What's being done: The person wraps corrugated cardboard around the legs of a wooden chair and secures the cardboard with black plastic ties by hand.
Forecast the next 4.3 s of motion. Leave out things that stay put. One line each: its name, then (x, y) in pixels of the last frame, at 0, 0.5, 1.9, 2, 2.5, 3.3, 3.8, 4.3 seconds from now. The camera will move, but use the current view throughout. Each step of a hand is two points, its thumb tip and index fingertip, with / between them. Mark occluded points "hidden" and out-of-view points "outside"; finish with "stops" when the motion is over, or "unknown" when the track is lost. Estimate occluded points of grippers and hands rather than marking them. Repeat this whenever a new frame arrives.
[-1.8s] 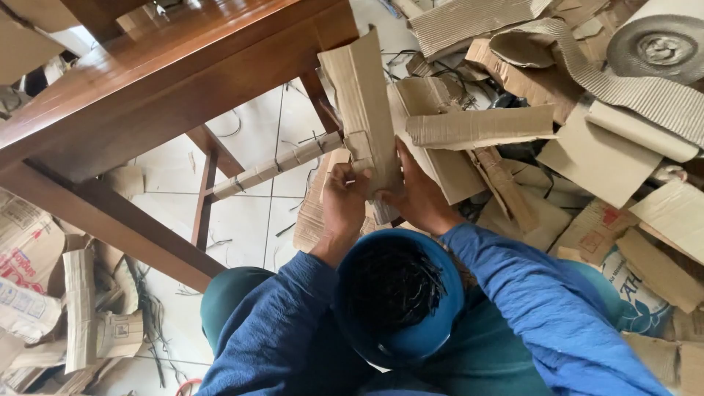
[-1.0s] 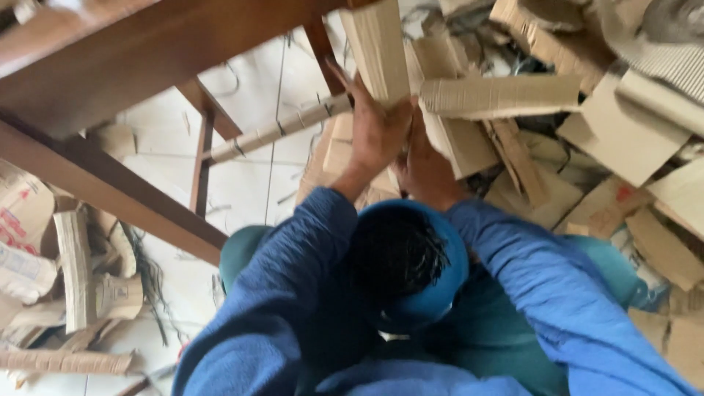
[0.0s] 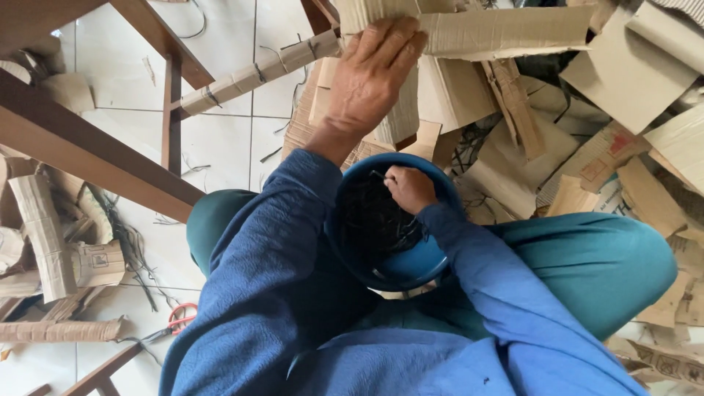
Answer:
folded corrugated cardboard strip: (391, 49) (383, 19) (385, 15) (385, 15) (394, 16) (386, 15) (394, 25) (393, 31)
black plastic tie: (380, 176) (437, 111) outside (415, 1) outside outside hidden hidden
left hand: (408, 47)/(421, 32) (434, 96)/(433, 70) (406, 22)/outside (400, 28)/outside outside outside outside outside
right hand: (386, 180)/(387, 181) (439, 124)/(444, 136) (411, 53)/(418, 38) (391, 67)/(405, 60) outside outside outside outside

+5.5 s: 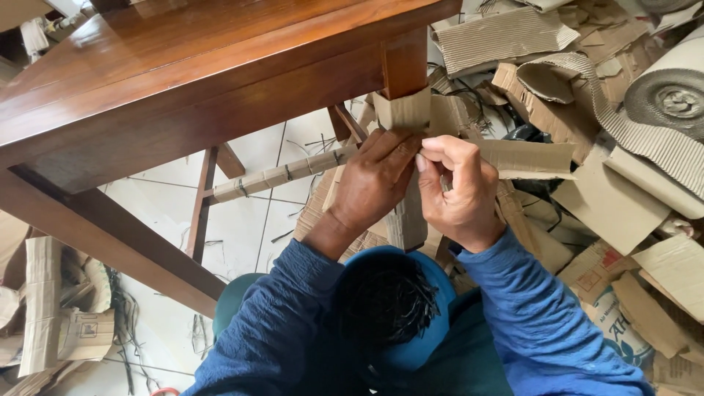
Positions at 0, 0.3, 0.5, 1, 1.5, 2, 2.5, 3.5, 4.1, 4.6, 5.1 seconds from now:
black plastic tie: (420, 140) (427, 140) (410, 138) (391, 131) (412, 130) (417, 125) (413, 127) (405, 130) (404, 130) (406, 130) (406, 123)
left hand: (417, 146)/(427, 137) (422, 141)/(421, 142) (423, 137)/(415, 149) (409, 131)/(394, 110) (403, 146)/(388, 101) (408, 147)/(409, 133) (404, 143)/(403, 141) (376, 137)/(380, 143) (356, 118)/(366, 116) (412, 138)/(394, 123) (412, 120)/(395, 103)
right hand: (420, 155)/(426, 141) (461, 135)/(456, 113) (434, 132)/(427, 130) (415, 145)/(414, 125) (422, 138)/(418, 143) (415, 136)/(417, 143) (413, 135)/(423, 141) (439, 113)/(446, 125) (441, 110)/(443, 123) (446, 99)/(438, 116) (447, 101)/(442, 120)

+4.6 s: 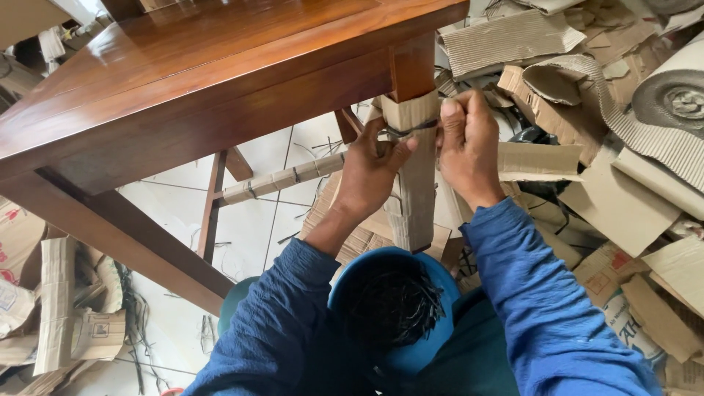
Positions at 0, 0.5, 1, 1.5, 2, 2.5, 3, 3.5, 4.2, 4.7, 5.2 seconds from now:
black plastic tie: (411, 130) (411, 123) (413, 117) (416, 116) (415, 109) (414, 115) (414, 117) (414, 112) (386, 118) (406, 113) (411, 119)
left hand: (417, 138)/(400, 123) (417, 120)/(400, 104) (420, 118)/(401, 100) (418, 123)/(399, 106) (413, 118)/(395, 100) (414, 120)/(391, 99) (407, 128)/(391, 141) (391, 116)/(393, 149) (391, 113)/(395, 127) (376, 116)/(388, 111) (382, 117)/(394, 114)
right hand: (450, 99)/(443, 117) (451, 101)/(447, 120) (428, 154)/(412, 175) (407, 238)/(438, 208) (426, 181)/(451, 150) (454, 100)/(446, 115) (488, 86)/(469, 100) (475, 81)/(472, 106) (392, 144)/(402, 162) (459, 101)/(447, 116) (460, 93)/(448, 113)

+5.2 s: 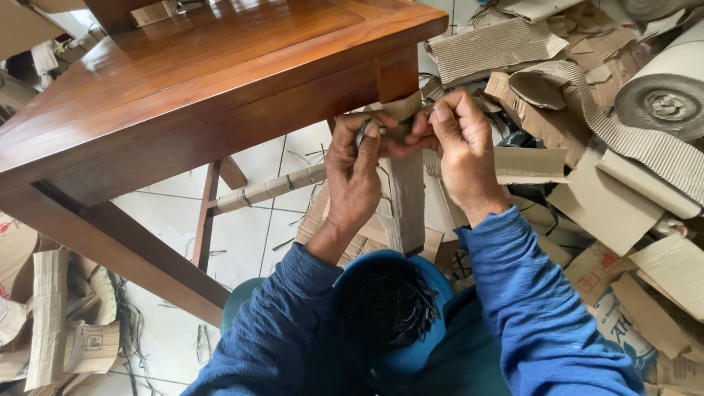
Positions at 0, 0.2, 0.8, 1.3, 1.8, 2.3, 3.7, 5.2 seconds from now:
black plastic tie: (398, 128) (392, 124) (403, 125) (395, 114) (394, 122) stops
left hand: (370, 126)/(381, 123) (373, 121)/(384, 121) (399, 134)/(405, 125) (392, 126)/(397, 124) (384, 123)/(387, 120) (373, 127)/(381, 119) (378, 144)/(370, 134) (378, 135)/(385, 128)
right hand: (444, 103)/(433, 121) (415, 135)/(404, 156) (409, 122)/(406, 133) (400, 125)/(396, 109) (405, 142)/(401, 141) (401, 134)/(389, 131) (442, 88)/(427, 107) (404, 120)/(406, 119)

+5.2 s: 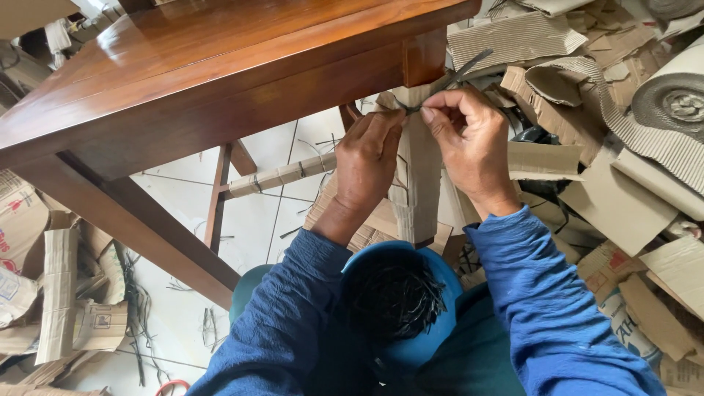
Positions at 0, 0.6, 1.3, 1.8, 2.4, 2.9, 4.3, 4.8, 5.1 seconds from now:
black plastic tie: (414, 109) (413, 109) (420, 107) (421, 108) hidden hidden (426, 102) stops
black plastic tie: hidden hidden hidden hidden hidden hidden (539, 140) (440, 203) (439, 204)
left hand: (397, 119)/(405, 113) (406, 120)/(401, 113) (402, 116)/(397, 121) (389, 119)/(399, 128) (389, 177)/(382, 171) (373, 204)/(363, 196) (378, 158)/(384, 168) (399, 208)/(396, 203) (398, 212)/(400, 198)
right hand: (425, 105)/(427, 104) (442, 108)/(442, 110) (468, 72)/(443, 82) (465, 77)/(469, 82) (436, 205)/(433, 214) (408, 279)/(409, 277) (552, 143)/(545, 131) (430, 204)/(419, 197) (432, 202)/(421, 195)

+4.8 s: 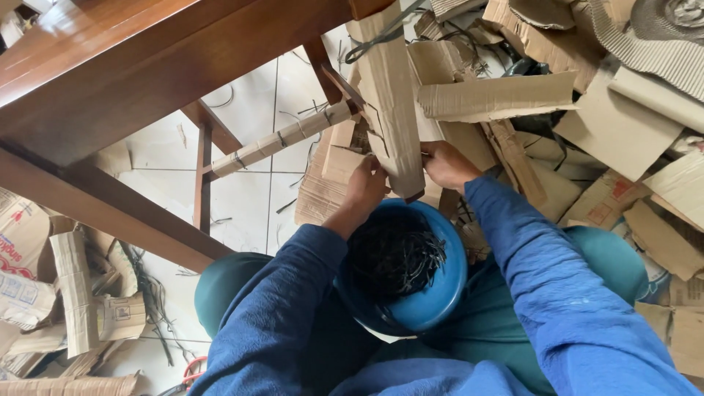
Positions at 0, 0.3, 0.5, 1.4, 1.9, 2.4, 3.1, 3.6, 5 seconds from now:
black plastic tie: (425, 155) (425, 156) (425, 157) (418, 193) (409, 184) (405, 182) (399, 185) (399, 185) (429, 179)
left hand: (383, 165)/(381, 161) (384, 171)/(386, 157) (382, 173)/(384, 172) (412, 179)/(420, 182) (410, 183)/(411, 188) (408, 186)/(411, 189) (402, 194)/(390, 181) (402, 195)/(394, 183) (415, 181)/(418, 178)
right hand: (415, 157)/(403, 152) (415, 154)/(404, 149) (418, 156)/(416, 158) (428, 209)/(427, 202) (422, 188)/(416, 190) (443, 181)/(434, 158) (414, 185)/(413, 189) (404, 190)/(404, 189) (456, 178)/(455, 184)

